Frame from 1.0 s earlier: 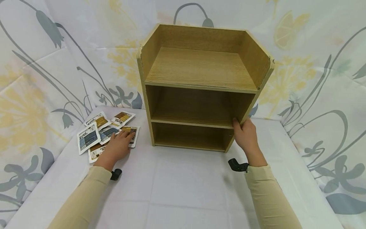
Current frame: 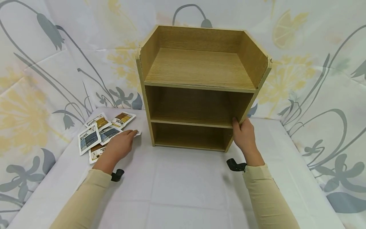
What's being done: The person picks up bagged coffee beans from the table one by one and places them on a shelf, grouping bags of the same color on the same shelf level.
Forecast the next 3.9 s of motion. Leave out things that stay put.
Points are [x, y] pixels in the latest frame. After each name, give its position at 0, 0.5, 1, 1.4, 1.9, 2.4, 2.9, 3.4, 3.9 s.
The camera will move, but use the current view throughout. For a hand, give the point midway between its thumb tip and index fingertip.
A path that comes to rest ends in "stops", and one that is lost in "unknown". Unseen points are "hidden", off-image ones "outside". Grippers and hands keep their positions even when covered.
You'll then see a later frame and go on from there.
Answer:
white coffee pouch with yellow-brown label: [134, 134] [132, 134] [131, 130] [129, 125] [127, 117] [128, 111] [128, 104] [131, 97] [138, 90]
left hand: [137, 134] [135, 132] [132, 127] [129, 122] [126, 114] [125, 107] [123, 100] [124, 93] [129, 85]

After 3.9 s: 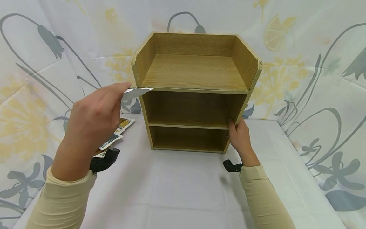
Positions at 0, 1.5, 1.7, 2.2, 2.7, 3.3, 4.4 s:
white coffee pouch with yellow-brown label: [132, 94] [164, 84] [166, 83] [166, 79] [167, 74] [169, 71] [170, 69]
left hand: [124, 89] [160, 83] [165, 84] [171, 84] [174, 80] [177, 77] [176, 80]

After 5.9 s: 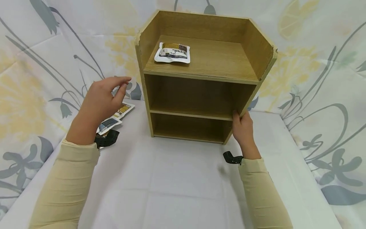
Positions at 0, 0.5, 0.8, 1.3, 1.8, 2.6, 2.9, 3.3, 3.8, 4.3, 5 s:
left hand: [131, 83] [122, 95] [120, 104] [118, 116] [117, 124] [114, 135] [114, 137] [112, 139] [113, 139] [109, 137] [108, 136]

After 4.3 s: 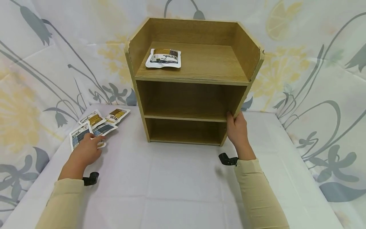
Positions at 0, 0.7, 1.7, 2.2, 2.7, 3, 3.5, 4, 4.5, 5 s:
white coffee pouch with yellow-brown label: [98, 143] [99, 142] [99, 143] [100, 139] [103, 134] [104, 131] [106, 128] [111, 126] [118, 125] [124, 123]
left hand: [105, 143] [104, 142] [101, 139] [101, 134] [101, 129] [102, 126] [104, 124] [108, 123] [113, 122] [121, 120]

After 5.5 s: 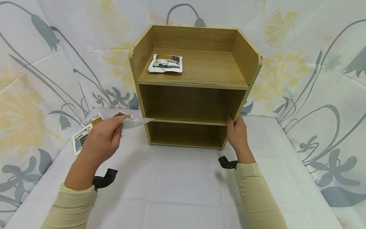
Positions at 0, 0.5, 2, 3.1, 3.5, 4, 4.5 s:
white coffee pouch with yellow-brown label: [133, 123] [141, 120] [162, 108] [173, 100] [179, 96] [184, 90] [191, 84]
left hand: [128, 121] [134, 119] [152, 107] [160, 99] [165, 96] [170, 91] [178, 85]

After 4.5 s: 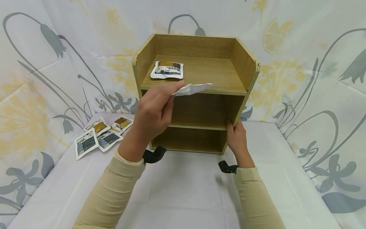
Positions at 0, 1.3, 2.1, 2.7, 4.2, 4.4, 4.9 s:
white coffee pouch with yellow-brown label: [191, 89] [204, 89] [207, 86] [210, 83] [212, 76] stops
left hand: [179, 90] [201, 92] [211, 93] [215, 90] [219, 81] stops

